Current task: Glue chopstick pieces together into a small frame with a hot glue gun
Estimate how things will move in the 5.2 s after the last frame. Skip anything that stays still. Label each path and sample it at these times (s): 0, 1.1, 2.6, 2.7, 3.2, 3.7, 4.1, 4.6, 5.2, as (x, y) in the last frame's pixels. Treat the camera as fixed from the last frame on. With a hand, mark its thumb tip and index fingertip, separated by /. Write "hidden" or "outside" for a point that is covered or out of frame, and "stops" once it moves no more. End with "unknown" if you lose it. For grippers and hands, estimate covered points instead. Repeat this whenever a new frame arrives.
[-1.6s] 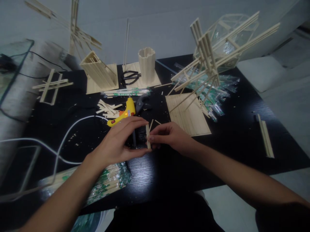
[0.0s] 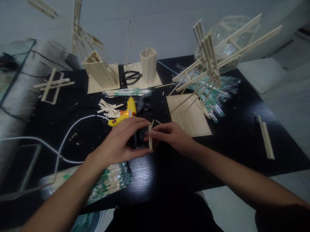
joined pair of short chopstick pieces: (150, 137) (150, 137) (148, 133) (149, 133) (150, 135) (149, 133) (149, 135) (148, 130) (146, 131)
left hand: (150, 150)/(151, 125) (150, 150)/(150, 125) (149, 145)/(147, 122) (150, 146)/(148, 122) (150, 147)/(148, 123) (149, 146)/(148, 123) (150, 147)/(149, 124) (144, 134)/(145, 127) (138, 129)/(140, 130)
right hand: (148, 134)/(146, 137) (153, 125)/(154, 130) (145, 144)/(147, 146) (145, 144)/(148, 147) (145, 142)/(146, 143) (148, 147)/(147, 137) (148, 143)/(147, 136) (148, 136)/(147, 135) (148, 135)/(148, 137)

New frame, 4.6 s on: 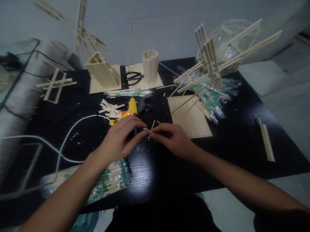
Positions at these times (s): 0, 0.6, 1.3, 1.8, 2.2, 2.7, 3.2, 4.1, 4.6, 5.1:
joined pair of short chopstick pieces: (149, 131) (147, 131) (104, 104) hidden hidden hidden hidden hidden hidden hidden
short chopstick piece: (159, 122) (159, 122) (159, 122) (158, 123) (162, 121) (163, 121) (160, 124) (155, 132) stops
left hand: (145, 135)/(146, 127) (139, 129)/(142, 130) (106, 106)/(107, 110) (131, 119)/(132, 115) (147, 143)/(158, 121) (147, 140)/(157, 125) (152, 139)/(156, 117) (153, 142)/(156, 117) stops
right hand: (149, 137)/(148, 135) (149, 136)/(149, 138) (160, 125)/(158, 122) (164, 124)/(157, 121) (163, 117)/(160, 119) (162, 117)/(159, 117) (158, 121)/(157, 122) (153, 130)/(153, 130) (152, 132)/(152, 131) (151, 135)/(152, 133)

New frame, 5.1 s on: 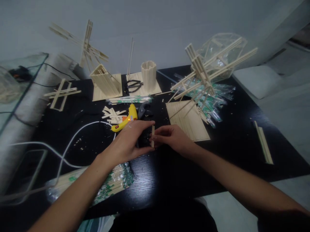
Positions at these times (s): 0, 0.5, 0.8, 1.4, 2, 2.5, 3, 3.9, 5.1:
short chopstick piece: (154, 136) (153, 137) (153, 137) (156, 133) (157, 130) (158, 128) (158, 128) (159, 128) (161, 124)
short chopstick piece: (153, 136) (151, 137) (151, 137) (154, 133) (156, 130) (156, 129) (157, 128) (158, 128) (160, 124)
yellow hot glue gun: (130, 115) (130, 115) (130, 115) (131, 116) (130, 118) (106, 105) (96, 113) stops
left hand: (152, 147)/(153, 123) (152, 148)/(154, 125) (152, 148)/(154, 125) (136, 126)/(136, 117) (125, 127)/(125, 120) (103, 117)/(100, 111) (93, 119)/(92, 115) (140, 129)/(128, 106) (134, 120)/(134, 110)
right hand: (150, 139)/(151, 138) (150, 140)/(150, 137) (150, 139)/(150, 138) (152, 134)/(153, 134) (153, 131)/(155, 131) (154, 130)/(156, 131) (155, 129)/(157, 130) (155, 129)/(157, 130) (159, 126)/(159, 127)

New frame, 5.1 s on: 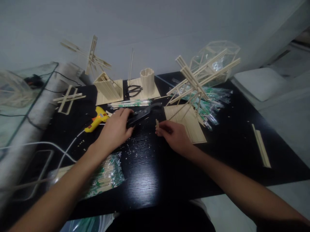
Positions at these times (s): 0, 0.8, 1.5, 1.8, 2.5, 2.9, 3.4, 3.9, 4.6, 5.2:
dark gray shears: (143, 114) (149, 124) (150, 125) (149, 125) (148, 127) (148, 128) (142, 120) (144, 120) (149, 124) (149, 124)
left hand: (133, 123)/(133, 114) (137, 136)/(137, 129) (134, 137)/(136, 134) (134, 136)/(134, 133) (144, 132)/(133, 139) (144, 132)/(131, 140) (140, 127)/(128, 127) (142, 128)/(134, 127) (145, 133)/(138, 131) (145, 133)/(136, 134)
right hand: (156, 129)/(156, 130) (160, 127)/(158, 129) (159, 128)/(158, 132) (158, 129)/(155, 130) (156, 133)/(156, 137) (155, 133)/(156, 138) (153, 132)/(154, 131) (152, 133)/(153, 132) (159, 127)/(156, 128) (159, 128)/(156, 129)

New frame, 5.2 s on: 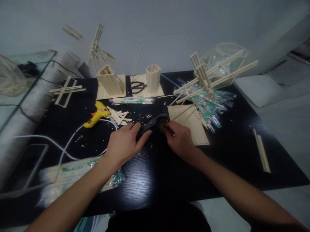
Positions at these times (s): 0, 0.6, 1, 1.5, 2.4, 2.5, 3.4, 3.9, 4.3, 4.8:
short chopstick piece: hidden hidden hidden (158, 129) (156, 137) (155, 137) (156, 139) (155, 138) (156, 137) (157, 134)
short chopstick piece: hidden hidden hidden (157, 129) (155, 137) (154, 137) (155, 139) (154, 138) (155, 137) (155, 134)
dark gray shears: (153, 123) (153, 123) (153, 123) (146, 117) (148, 134) stops
left hand: (148, 132)/(138, 132) (149, 132)/(141, 127) (148, 132)/(140, 134) (143, 127)/(135, 126) (153, 149)/(155, 123) (155, 150)/(155, 126) (155, 151)/(155, 128) (154, 149)/(154, 127) (157, 152)/(156, 124) (101, 118)/(95, 111)
right hand: (163, 127)/(159, 129) (164, 126)/(160, 128) (164, 126)/(160, 129) (157, 130)/(156, 131) (154, 137)/(154, 137) (154, 138)/(153, 138) (153, 139)/(153, 140) (153, 142)/(152, 139) (154, 141)/(155, 137) (155, 138)/(153, 123)

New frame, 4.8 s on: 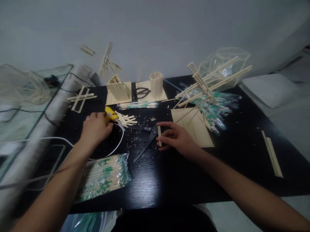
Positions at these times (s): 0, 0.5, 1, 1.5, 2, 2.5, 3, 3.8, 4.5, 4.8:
short chopstick piece: (160, 136) (161, 136) (158, 140) (156, 144) (156, 144) (155, 143) (156, 146) (157, 140) (166, 126) (166, 126)
short chopstick piece: (159, 136) (159, 136) (156, 140) (155, 144) (155, 144) (154, 143) (155, 146) (156, 140) (166, 126) (165, 126)
yellow hot glue gun: (109, 115) (119, 116) (135, 117) (141, 123) (142, 124) (142, 124) (142, 124) (142, 125) (142, 130) (143, 133)
right hand: (158, 139)/(157, 126) (158, 139)/(158, 125) (156, 144)/(166, 137) (155, 146)/(164, 139) (154, 146)/(163, 139) (153, 155)/(152, 134) (155, 160)/(152, 134) (154, 155)/(154, 130) (163, 137)/(165, 118) (163, 138)/(165, 119)

